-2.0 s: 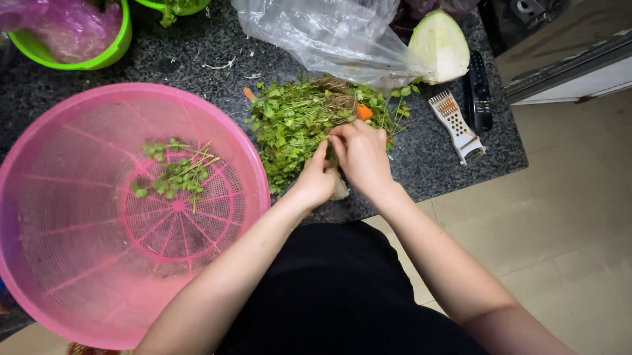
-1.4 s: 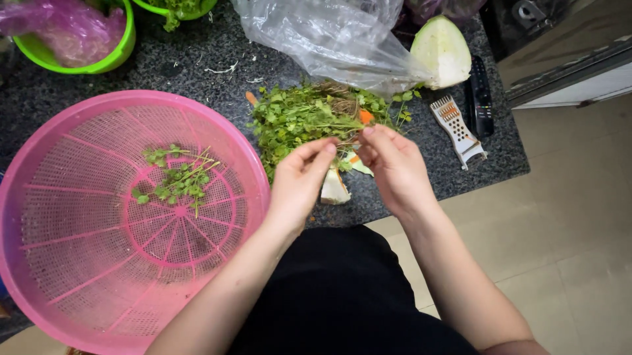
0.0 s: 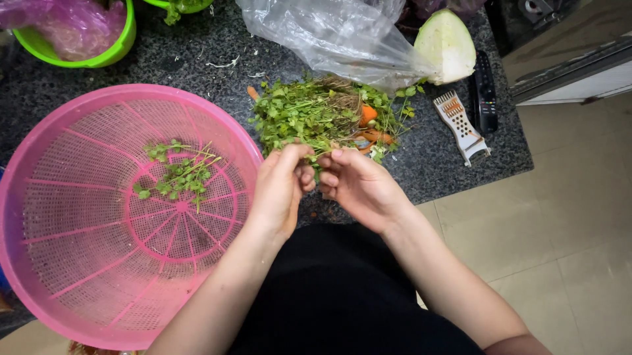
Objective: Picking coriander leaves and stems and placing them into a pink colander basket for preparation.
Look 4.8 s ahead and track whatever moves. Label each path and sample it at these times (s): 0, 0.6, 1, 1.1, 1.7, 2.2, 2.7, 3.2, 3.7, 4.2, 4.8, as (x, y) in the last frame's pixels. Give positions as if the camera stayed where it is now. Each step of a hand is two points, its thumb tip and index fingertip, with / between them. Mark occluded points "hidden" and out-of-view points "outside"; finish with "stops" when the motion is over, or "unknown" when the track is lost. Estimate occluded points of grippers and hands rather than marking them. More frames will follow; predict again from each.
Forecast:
coriander sprig: (316, 156) (312, 152) (304, 156) (304, 156) (297, 151) (285, 155) hidden hidden hidden hidden hidden
large leafy coriander sprig: hidden hidden hidden hidden hidden hidden hidden hidden (293, 110) (310, 86) (303, 88)
left hand: (301, 148)/(304, 150) (304, 147)/(300, 152) (295, 150)/(300, 153) (295, 153)/(299, 153) (303, 157)/(279, 143) (294, 161)/(264, 144) (183, 173)/(169, 167) (237, 168)/(233, 155) (325, 144)/(323, 125) (318, 129)/(324, 130) (322, 121)/(325, 119)
right hand: (339, 152)/(333, 158) (335, 153)/(333, 155) (330, 157)/(325, 153) (329, 159)/(326, 154) (328, 157)/(323, 156) (344, 152)/(347, 146) (375, 140)/(381, 131) (334, 142)/(335, 137) (333, 131)/(330, 126) (350, 122)/(343, 119) (345, 125)/(336, 124)

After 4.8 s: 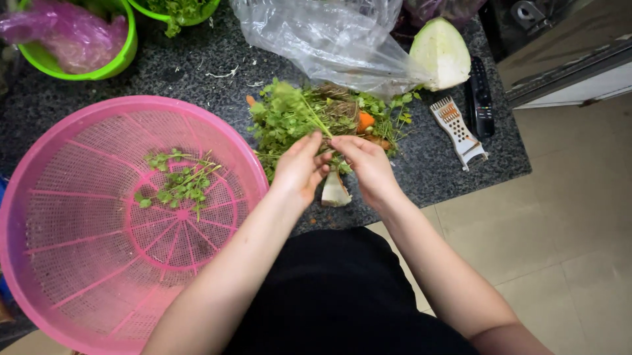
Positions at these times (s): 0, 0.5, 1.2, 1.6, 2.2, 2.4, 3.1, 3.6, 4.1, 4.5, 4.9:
large leafy coriander sprig: (298, 106) (307, 94) (295, 111) (293, 113) (280, 120) (301, 104) (301, 113) (272, 128) (273, 133) (282, 153) (215, 144)
left hand: (317, 137)/(320, 135) (315, 144)/(321, 143) (298, 144)/(304, 150) (301, 143)/(299, 145) (300, 143)/(300, 139) (314, 153)/(309, 150) (308, 174)/(314, 162) (301, 149)/(306, 146) (300, 148)/(301, 142) (310, 155)/(309, 150) (248, 144)/(257, 145)
right hand: (340, 141)/(331, 140) (349, 136)/(343, 134) (333, 152)/(329, 151) (330, 155)/(326, 157) (328, 158)/(323, 155) (333, 150)/(322, 154) (340, 148)/(335, 154) (321, 162)/(318, 158) (321, 164)/(322, 162) (333, 153)/(327, 156) (371, 141)/(365, 140)

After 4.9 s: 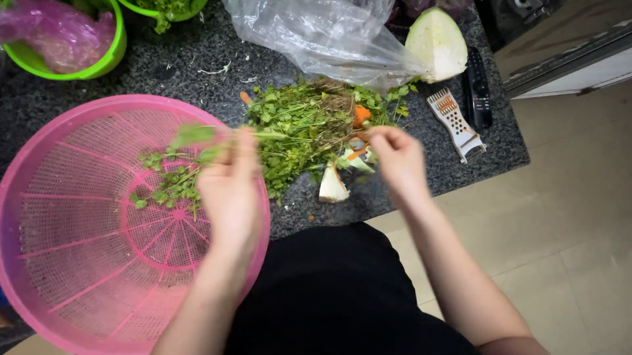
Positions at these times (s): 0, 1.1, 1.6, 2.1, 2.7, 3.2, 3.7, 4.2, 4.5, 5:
large leafy coriander sprig: (212, 141) (169, 167) stops
coriander sprig: hidden hidden hidden hidden (284, 163) (299, 150) (304, 155) (305, 162) (303, 157) (286, 162)
left hand: (247, 141)/(255, 141) (300, 161)/(302, 150) (291, 157)/(297, 155) (179, 176)/(186, 171) (214, 178)/(211, 157) (269, 177)/(275, 159) (310, 164)/(312, 165) (305, 168)/(298, 160) (310, 171)/(288, 147) (291, 164)/(292, 160)
right hand: (372, 136)/(366, 135) (327, 156)/(329, 151) (331, 149)/(325, 153) (381, 135)/(393, 119) (289, 161)/(294, 155) (328, 150)/(320, 155) (331, 160)/(323, 166) (334, 154)/(325, 158) (331, 160)/(324, 162) (322, 176)/(319, 172)

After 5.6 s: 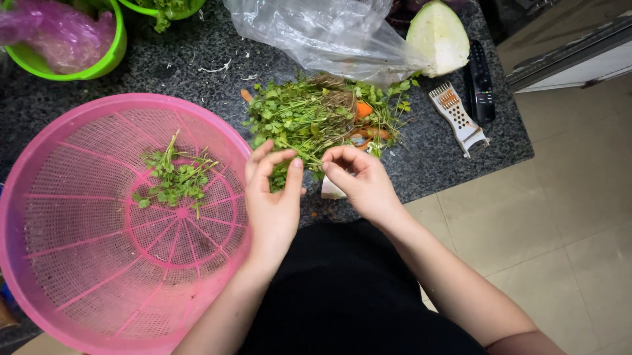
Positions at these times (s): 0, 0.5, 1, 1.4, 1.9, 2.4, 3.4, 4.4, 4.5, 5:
coriander sprig: (291, 163) (283, 164) (285, 169) (199, 169) hidden hidden hidden hidden hidden hidden
coriander sprig: hidden hidden hidden hidden hidden hidden hidden (314, 149) (315, 144) (305, 119)
left hand: (297, 164)/(291, 154) (300, 164)/(300, 164) (306, 166)/(304, 160) (237, 152)/(228, 137) (205, 167)/(199, 152) (212, 171)/(210, 155) (273, 178)/(280, 161) (301, 165)/(285, 146) (298, 164)/(280, 144) (308, 161)/(294, 143)
right hand: (325, 168)/(324, 167) (327, 161)/(322, 162) (325, 161)/(322, 162) (394, 118)/(388, 118) (292, 175)/(305, 174) (376, 135)/(387, 126) (333, 152)/(334, 142) (340, 143)/(342, 139) (345, 140)/(347, 137) (354, 129)/(348, 131)

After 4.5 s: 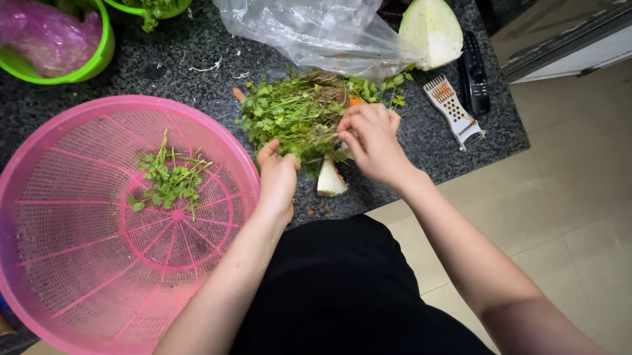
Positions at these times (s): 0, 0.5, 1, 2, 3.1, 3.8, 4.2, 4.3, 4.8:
coriander sprig: (311, 141) (301, 117) (278, 126) (279, 131) (280, 145) hidden hidden hidden hidden
left hand: (296, 162)/(277, 142) (304, 159)/(290, 141) (306, 141)/(297, 135) (304, 140)/(304, 137) (309, 145)/(310, 143) (168, 158)/(180, 160) (198, 161)/(187, 149) (199, 161)/(187, 148) (233, 160)/(229, 148)
right hand: (341, 136)/(343, 133) (350, 125)/(344, 127) (334, 141)/(330, 143) (325, 146)/(322, 144) (328, 144)/(326, 149) (377, 124)/(363, 127) (338, 153)/(339, 144) (332, 155)/(335, 147) (326, 157)/(329, 152)

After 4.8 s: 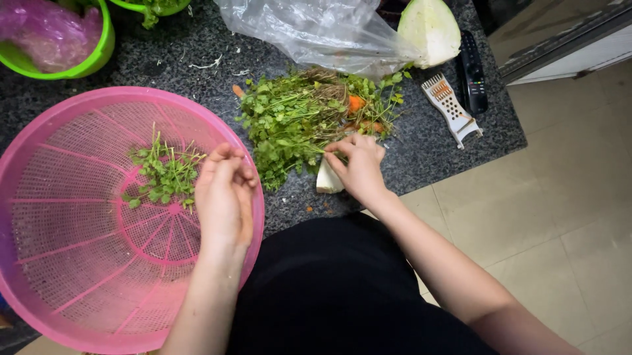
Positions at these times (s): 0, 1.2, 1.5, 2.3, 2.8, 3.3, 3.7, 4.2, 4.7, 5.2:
coriander sprig: (294, 147) (295, 119) (298, 112) (298, 137) hidden hidden hidden hidden hidden hidden
coriander sprig: hidden hidden hidden hidden hidden hidden (302, 141) (290, 119) (281, 121) (278, 127)
left hand: (233, 158)/(229, 146) (306, 151)/(297, 144) (306, 149)/(299, 150) (312, 160)/(310, 155) (178, 162)/(183, 155) (227, 170)/(227, 147) (261, 167)/(267, 149) (301, 170)/(309, 157) (296, 154)/(290, 140) (298, 161)/(297, 168)
right hand: (326, 157)/(329, 152) (324, 158)/(318, 156) (328, 154)/(320, 155) (330, 155)/(327, 153) (376, 134)/(387, 123) (326, 153)/(322, 148) (331, 149)/(330, 143) (344, 132)/(336, 129) (329, 144)/(323, 150) (323, 151)/(319, 154)

